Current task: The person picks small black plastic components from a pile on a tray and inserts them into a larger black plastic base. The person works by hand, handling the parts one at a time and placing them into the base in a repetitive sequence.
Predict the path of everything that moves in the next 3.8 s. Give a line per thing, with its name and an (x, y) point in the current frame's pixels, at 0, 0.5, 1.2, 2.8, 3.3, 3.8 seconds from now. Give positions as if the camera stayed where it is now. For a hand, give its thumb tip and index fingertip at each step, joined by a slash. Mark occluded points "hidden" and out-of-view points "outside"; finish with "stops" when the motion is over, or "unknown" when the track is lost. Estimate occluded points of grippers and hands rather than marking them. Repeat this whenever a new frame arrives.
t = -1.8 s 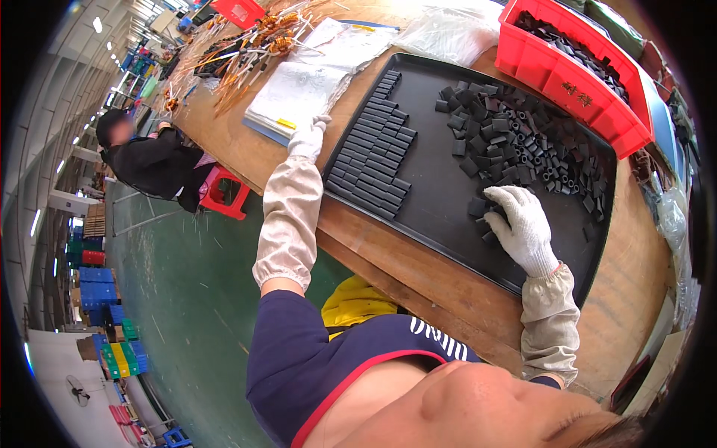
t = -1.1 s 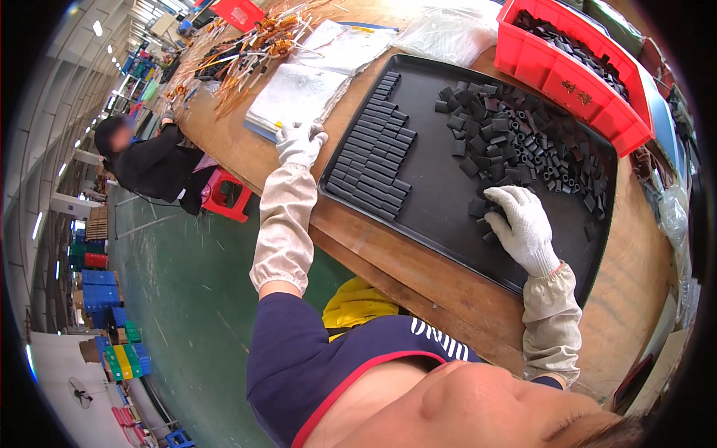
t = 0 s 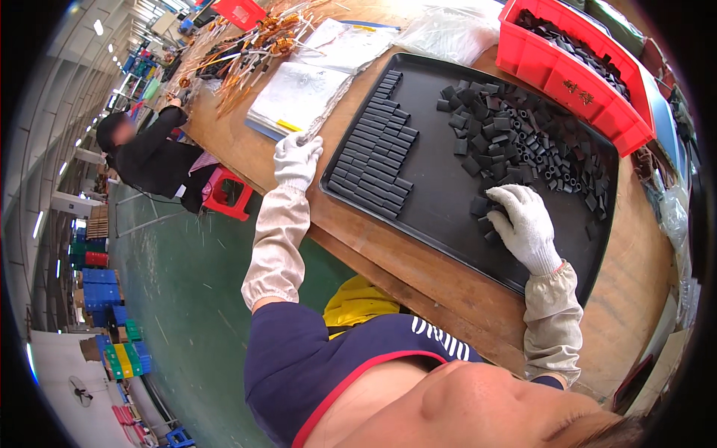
left hand: (319, 148)/(317, 142) (296, 180)/(291, 171) (272, 177)/(273, 171) (281, 202)/(280, 191) (284, 188)/(274, 190) (279, 192)/(270, 190)

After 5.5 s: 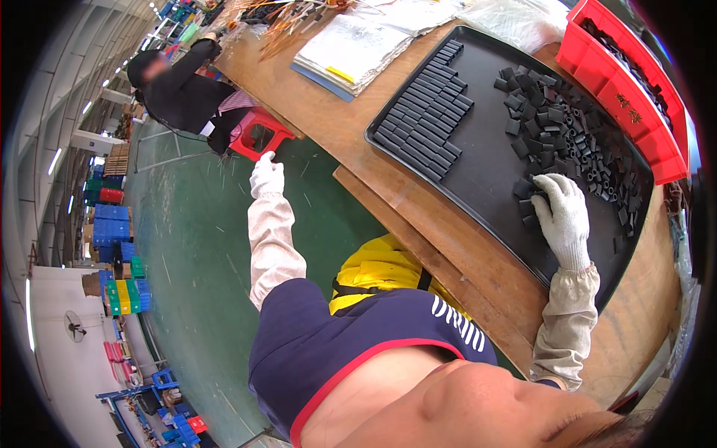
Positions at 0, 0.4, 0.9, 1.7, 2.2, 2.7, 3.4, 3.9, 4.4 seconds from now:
small black plastic sleeve: hidden hidden hidden hidden (506, 179) (517, 187) (534, 188) (530, 184) (527, 185)
left hand: (272, 165)/(271, 153) (272, 166)/(268, 151) (295, 113)/(292, 100) (523, 205)/(534, 190) (515, 172)/(518, 150) (516, 180)/(525, 174) (525, 193)/(530, 179) (523, 187)/(527, 180) (520, 184)/(524, 184)

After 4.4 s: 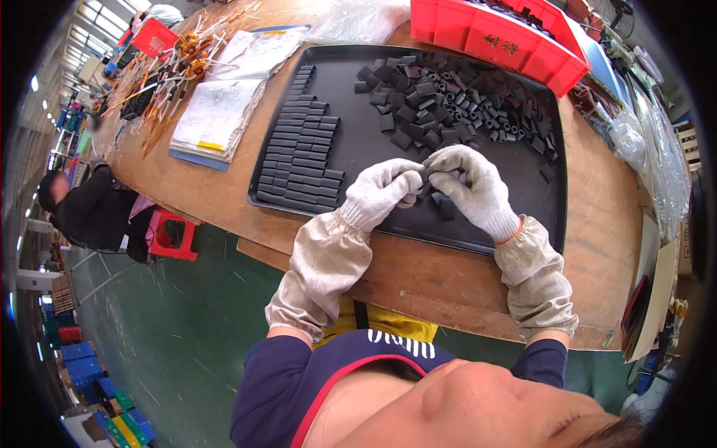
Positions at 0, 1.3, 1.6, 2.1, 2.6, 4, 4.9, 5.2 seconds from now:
small black plastic sleeve: (423, 171) (327, 157) hidden hidden hidden hidden hidden hidden
left hand: (415, 175)/(421, 172) (324, 165)/(328, 148) (327, 164)/(341, 148) (332, 174)/(350, 163) (270, 185)/(256, 171) (268, 179)/(265, 184) (254, 187)/(250, 190) (322, 208)/(322, 195)
right hand: (434, 179)/(432, 167) (445, 166)/(440, 151) (443, 166)/(438, 154) (450, 159)/(446, 151) (534, 202)/(536, 188) (572, 241)/(578, 228) (536, 260)/(558, 243) (524, 206)/(532, 187)

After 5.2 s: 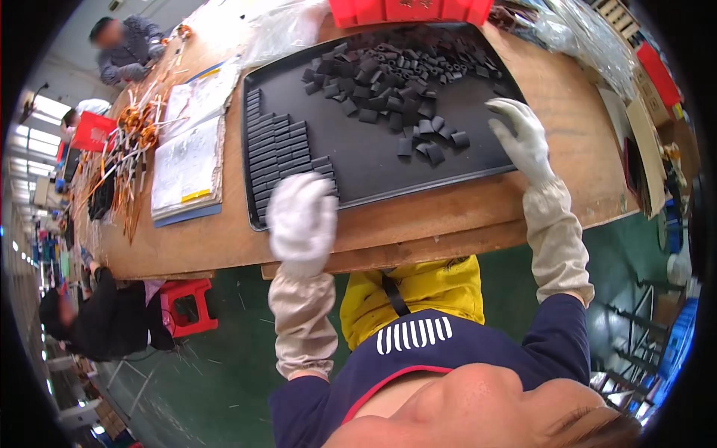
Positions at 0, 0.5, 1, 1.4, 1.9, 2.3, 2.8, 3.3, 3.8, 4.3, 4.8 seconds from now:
small black plastic sleeve: hidden hidden (417, 157) (398, 139) (408, 144) (407, 142) (405, 149) (403, 143) (407, 145) (396, 146) (285, 153)
left hand: (326, 198)/(322, 185) (404, 166)/(408, 150) (416, 171)/(410, 152) (393, 145)/(392, 136) (401, 152)/(400, 141) (407, 153)/(405, 139) (398, 156)/(397, 146) (400, 152)/(401, 144) (405, 152)/(403, 142) (394, 154)/(393, 141) (280, 163)/(279, 146)
right hand: (493, 121)/(492, 103) (444, 90)/(436, 76) (443, 92)/(435, 77) (424, 121)/(413, 109) (420, 142)/(408, 135) (420, 138)/(409, 130) (418, 137)/(405, 127) (414, 147)/(406, 133) (418, 150)/(412, 143) (410, 152)/(403, 139) (412, 149)/(402, 135)

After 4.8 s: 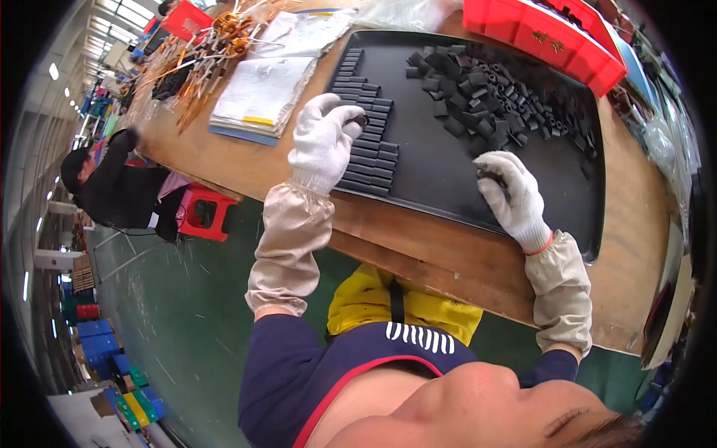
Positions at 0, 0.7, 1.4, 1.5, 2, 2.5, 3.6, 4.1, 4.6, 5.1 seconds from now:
small black plastic sleeve: hidden hidden (486, 174) (482, 177) (474, 192) (472, 189) (483, 177) (481, 177) (478, 178) (407, 117)
left hand: (351, 128)/(357, 112) (386, 133)/(388, 118) (484, 190)/(491, 169) (484, 190)/(490, 170) (469, 205)/(477, 181) (469, 207)/(479, 184) (473, 185)/(476, 171) (474, 183)/(479, 173) (477, 186)/(481, 172) (393, 122)/(412, 107)
right hand: (480, 182)/(478, 163) (500, 194)/(495, 170) (498, 177)/(492, 169) (494, 180)/(490, 174) (487, 196)/(483, 179) (541, 152)/(541, 137) (494, 184)/(497, 168) (489, 187)/(492, 173) (489, 189)/(487, 179) (486, 182)/(490, 162)

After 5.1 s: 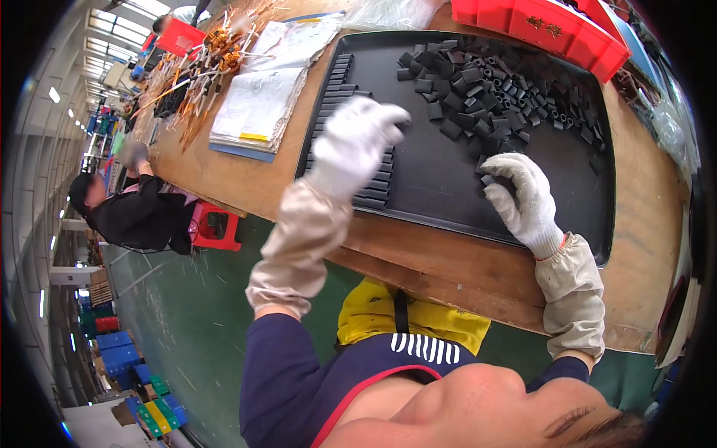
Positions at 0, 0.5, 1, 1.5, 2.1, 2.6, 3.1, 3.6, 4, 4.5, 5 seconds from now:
small black plastic sleeve: (400, 127) (346, 61) hidden hidden hidden hidden hidden hidden hidden hidden hidden
small black plastic tube insert: hidden hidden hidden hidden hidden hidden hidden (554, 128) (497, 174) (496, 177) (497, 181)
left hand: (386, 133)/(404, 115) (349, 84)/(353, 75) (373, 88)/(377, 73) (485, 197)/(490, 157) (483, 197)/(493, 156) (481, 189)/(480, 167) (484, 188)/(489, 162) (483, 187)/(488, 160) (480, 190)/(485, 168) (484, 197)/(484, 175) (483, 188)/(486, 175)
right hand: (487, 189)/(490, 168) (479, 195)/(480, 176) (490, 190)/(487, 164) (503, 182)/(501, 171) (495, 180)/(499, 152) (556, 139)/(555, 119) (560, 143)/(556, 120) (559, 137)/(555, 120) (503, 179)/(498, 172) (504, 178)/(497, 172) (496, 189)/(495, 173)

